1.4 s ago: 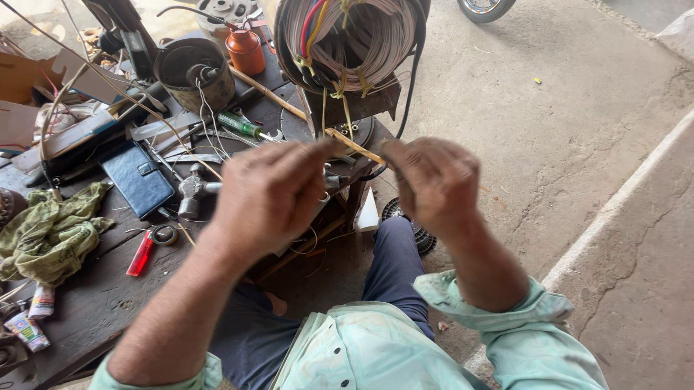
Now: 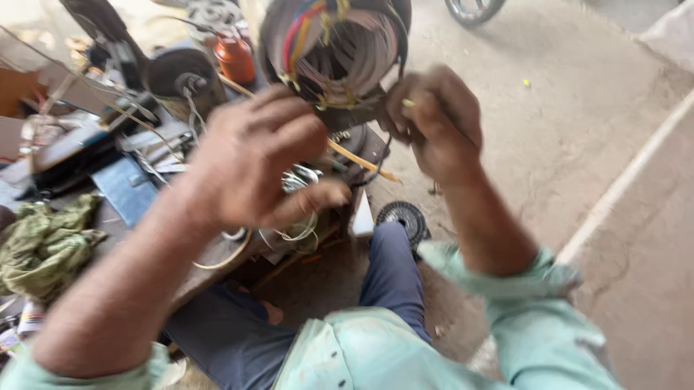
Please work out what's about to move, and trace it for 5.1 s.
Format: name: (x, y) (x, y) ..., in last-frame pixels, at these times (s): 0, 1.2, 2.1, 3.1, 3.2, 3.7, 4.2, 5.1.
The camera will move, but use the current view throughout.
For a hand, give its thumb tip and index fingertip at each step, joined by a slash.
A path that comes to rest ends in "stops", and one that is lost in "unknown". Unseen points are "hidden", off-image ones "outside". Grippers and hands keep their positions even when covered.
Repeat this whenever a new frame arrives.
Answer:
yellow binding strip: (363, 108) (363, 208) (342, 130) (370, 102) (366, 106) (307, 116) (324, 114) (334, 106)
large steel scissors: (298, 177) (298, 177) (298, 177) (298, 177) (298, 177) (298, 177) (261, 171) (411, 181)
left hand: (339, 176)/(306, 151) (348, 207)/(351, 190) (303, 132)/(303, 126) (336, 159)/(306, 149) (332, 148)/(305, 143) (300, 138)/(259, 96) (368, 137)/(349, 126) (378, 145)/(294, 102)
right hand: (426, 109)/(415, 121) (338, 176)/(320, 142) (386, 127)/(386, 119) (451, 103)/(448, 112) (446, 115)/(441, 123) (310, 164)/(310, 166) (259, 159)/(258, 145) (436, 207)/(432, 197)

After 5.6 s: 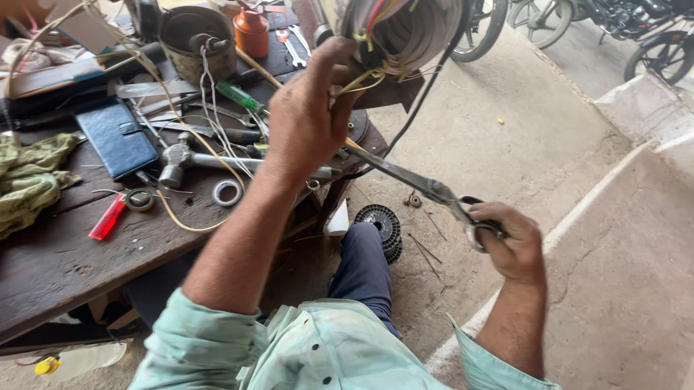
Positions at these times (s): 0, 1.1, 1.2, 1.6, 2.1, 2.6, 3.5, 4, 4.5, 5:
wound motor stator on swivel stand: (399, 27) (349, 15) (349, 15) (349, 15) (349, 15) (349, 15) (353, 20) (347, 23) (358, 15) (355, 12)
yellow binding strip: (363, 81) (299, 81) (301, 78) (298, 80) (228, 111) (276, 147) (369, 94) (366, 106) (375, 96) (375, 96)
large steel scissors: (428, 186) (384, 143) (383, 141) (386, 137) (315, 166) (288, 142) hidden hidden (339, 152) hidden
left hand: (355, 87)/(340, 51) (286, 97)/(290, 85) (286, 98)/(290, 84) (283, 95)/(289, 83) (217, 117)/(217, 108) (298, 155)/(280, 137) (358, 86)/(354, 67) (342, 100)/(352, 95) (359, 89)/(357, 86) (353, 90)/(359, 83)
right hand: (478, 227)/(476, 216) (411, 192)/(400, 177) (414, 185)/(400, 177) (390, 186)/(409, 172) (336, 208)/(352, 208) (292, 141)/(295, 131) (385, 105)/(375, 106) (368, 101)/(359, 101) (386, 80)/(395, 67) (385, 90)/(410, 56)

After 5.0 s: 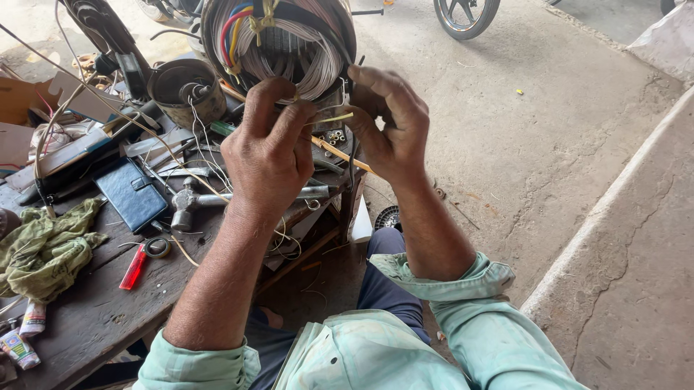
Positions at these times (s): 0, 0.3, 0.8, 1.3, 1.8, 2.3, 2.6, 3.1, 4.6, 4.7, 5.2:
wound motor stator on swivel stand: (280, 49) (279, 50) (279, 44) (286, 41) (290, 36) (285, 35) (286, 32) (283, 31) (290, 66) (285, 61) (284, 53)
yellow binding strip: (330, 118) (328, 114) (328, 88) (336, 86) (339, 86) (321, 73) (306, 55) (310, 41) (321, 96) (316, 94) (319, 105)
left hand: (307, 116)/(310, 110) (308, 116)/(310, 110) (314, 102)/(316, 84) (335, 94)/(326, 94) (340, 84)/(329, 89) (333, 80)/(322, 88) (331, 70)/(318, 60) (340, 69)/(314, 59) (303, 103)/(295, 67) (306, 102)/(300, 74) (287, 89)/(291, 66)
right hand: (337, 111)/(354, 73) (336, 111)/(345, 78) (336, 91)/(341, 81) (338, 109)/(342, 87) (339, 101)/(339, 86) (337, 100)/(337, 88) (334, 90)/(334, 89) (340, 90)/(340, 89) (341, 102)/(345, 84) (336, 84)/(341, 66) (326, 77)/(332, 58)

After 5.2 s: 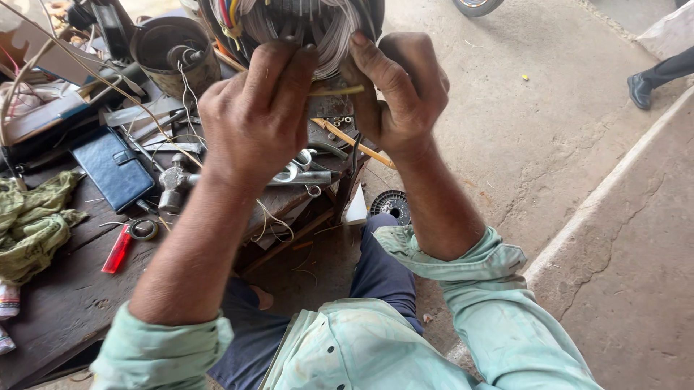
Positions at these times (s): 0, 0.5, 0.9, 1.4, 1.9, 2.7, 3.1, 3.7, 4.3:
yellow binding strip: (334, 92) (337, 82) (277, 94) (260, 229) (171, 238) (260, 278) (286, 252) (280, 132) (274, 146)
doubled white wire: (190, 97) (190, 97) (190, 97) (190, 97) (223, 182) (353, 227) (351, 212) (399, 171) (373, 194)
left hand: (297, 71)/(305, 44) (307, 68)/(306, 47) (299, 115)/(267, 66) (200, 188)/(250, 172) (188, 215)/(208, 214) (277, 249)/(279, 241) (270, 215)/(280, 202) (283, 108)/(247, 90) (271, 118)/(266, 118)
right hand: (344, 60)/(357, 39) (346, 56)/(355, 39) (336, 75)/(353, 43) (305, 225)/(297, 204) (252, 214)/(257, 200) (302, 232)/(304, 225) (369, 252)/(373, 240) (396, 150)/(398, 118) (375, 141)/(385, 105)

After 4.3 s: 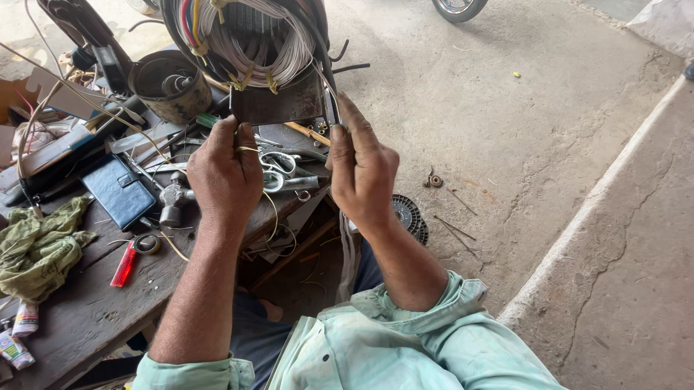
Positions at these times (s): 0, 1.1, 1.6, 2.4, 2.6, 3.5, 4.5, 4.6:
wound motor stator on swivel stand: (247, 38) (247, 38) (252, 31) (271, 25) (271, 26) (268, 28) (271, 52) (271, 52)
yellow binding strip: (249, 149) (244, 145) (251, 149) (273, 144) (274, 142) (273, 139) (269, 252) (259, 259)
doubled white wire: (343, 184) (371, 205) (353, 205) (373, 199) (391, 210) (356, 190) (460, 92) (460, 92)
left hand: (244, 124)/(241, 125) (245, 118)/(240, 138) (251, 116)/(244, 130) (272, 119)/(260, 131) (273, 121)/(260, 130) (274, 120)/(259, 127) (293, 242)/(284, 241) (277, 248)/(267, 246)
right hand: (335, 134)/(339, 100) (340, 104)/(337, 75) (332, 86)/(328, 62) (350, 73)/(356, 86) (355, 78)/(358, 91) (360, 97)/(359, 73) (312, 181)/(310, 179) (301, 182)/(301, 178)

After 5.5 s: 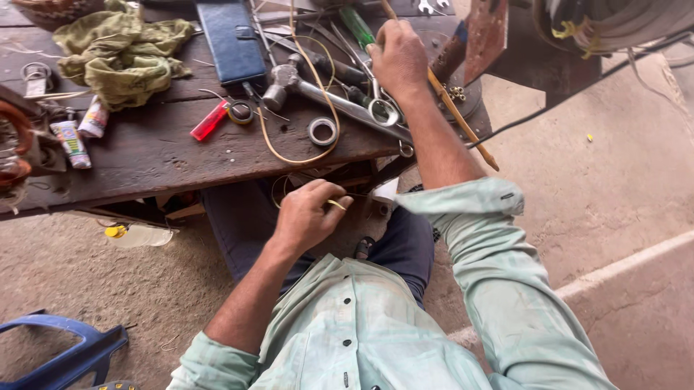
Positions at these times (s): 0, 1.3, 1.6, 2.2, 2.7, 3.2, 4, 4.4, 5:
wound motor stator on swivel stand: (613, 19) (613, 19) outside outside outside outside (648, 0) stops
yellow binding strip: (327, 200) (488, 178) (628, 157) (619, 127) (605, 135) (592, 141) (338, 172) (352, 172) (456, 211)
green-handled screwdriver: (360, 30) outside outside outside outside outside (394, 122) (357, 94) (357, 94)
doubled white wire: (656, 92) (656, 92) (656, 92) (656, 92) (656, 92) (656, 92) (656, 92) (656, 92) (669, 229)
left hand: (352, 199)/(343, 194) (518, 161)/(530, 130) (629, 134)/(678, 87) (609, 117)/(638, 90) (599, 116)/(611, 101) (580, 118)/(604, 110) (364, 150)/(363, 146) (390, 159)/(389, 153) (519, 171)/(510, 166)
right hand: (351, 36)/(370, 21) outside outside outside outside (689, 19)/outside (389, 126)/(414, 121) (434, 121)/(444, 122) (630, 135)/(623, 123)

